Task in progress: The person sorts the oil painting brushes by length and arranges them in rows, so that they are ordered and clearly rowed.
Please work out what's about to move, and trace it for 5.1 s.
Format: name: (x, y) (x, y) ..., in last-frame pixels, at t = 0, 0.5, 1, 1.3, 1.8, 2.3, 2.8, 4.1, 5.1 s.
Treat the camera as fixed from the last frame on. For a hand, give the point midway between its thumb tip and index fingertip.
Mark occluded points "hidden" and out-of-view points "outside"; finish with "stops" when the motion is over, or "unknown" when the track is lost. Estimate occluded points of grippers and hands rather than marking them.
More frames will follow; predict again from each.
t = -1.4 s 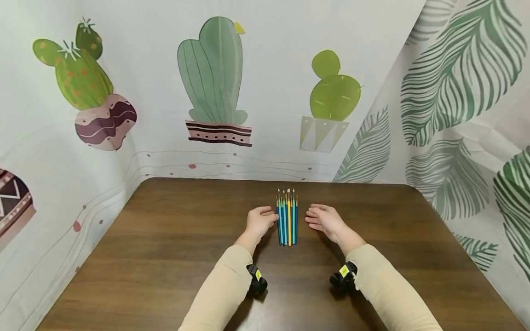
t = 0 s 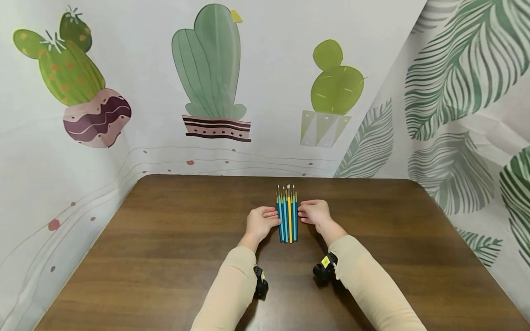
dark blue paintbrush: (297, 217) (297, 217) (297, 218) (297, 217) (300, 216) (309, 212) (320, 209) (338, 200) (339, 198)
right hand: (302, 205) (301, 205) (296, 207) (296, 206) (300, 204) (311, 201) (321, 198) (339, 191) (340, 189)

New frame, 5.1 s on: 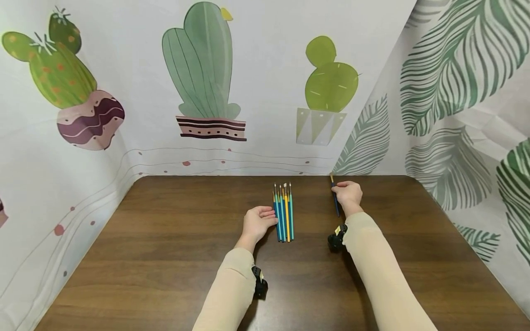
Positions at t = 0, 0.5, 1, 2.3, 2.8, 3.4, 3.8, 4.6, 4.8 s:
right hand: (337, 187) (337, 188) (336, 188) (325, 187) (313, 193) (303, 195) (300, 196) (291, 201) (291, 200)

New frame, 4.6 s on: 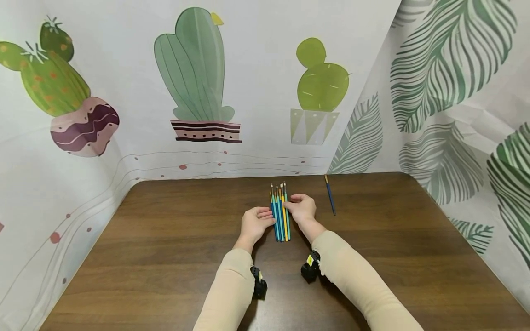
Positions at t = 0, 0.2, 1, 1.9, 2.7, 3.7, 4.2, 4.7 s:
long mint green paintbrush: (287, 211) (287, 210) (296, 214) (319, 220) (334, 228) (343, 241) (344, 248) (346, 252)
right hand: (288, 201) (288, 200) (295, 199) (313, 198) (331, 203) (340, 216) (341, 222) (340, 228)

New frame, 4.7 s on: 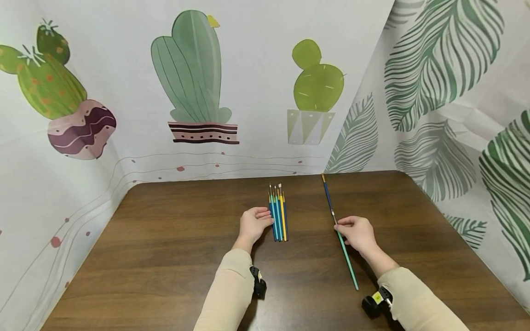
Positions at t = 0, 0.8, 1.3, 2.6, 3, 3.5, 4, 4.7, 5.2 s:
long mint green paintbrush: (344, 248) (340, 253) (339, 252) (338, 233) stops
right hand: (338, 226) (339, 228) (338, 226) (316, 206) (307, 203) (299, 201) (292, 201) stops

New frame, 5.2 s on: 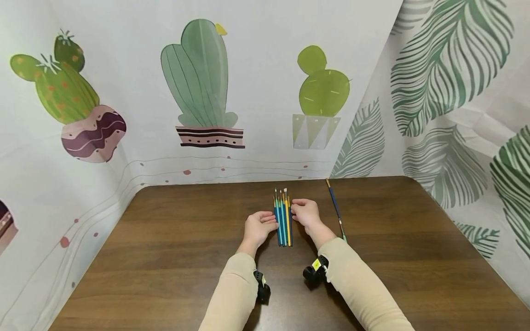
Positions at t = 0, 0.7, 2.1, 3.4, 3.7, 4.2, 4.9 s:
dark blue paintbrush: (291, 221) (291, 223) (303, 221) (336, 210) (339, 207) (342, 201) (338, 199)
right hand: (293, 203) (289, 205) (301, 201) (332, 193) (336, 190) stops

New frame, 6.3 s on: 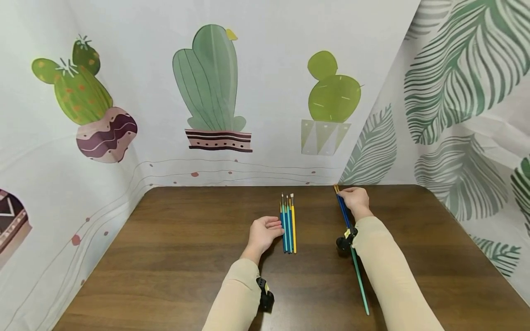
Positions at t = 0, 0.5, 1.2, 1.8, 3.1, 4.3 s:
right hand: (343, 193) (344, 190) (339, 191) (324, 196) (302, 205) (298, 205)

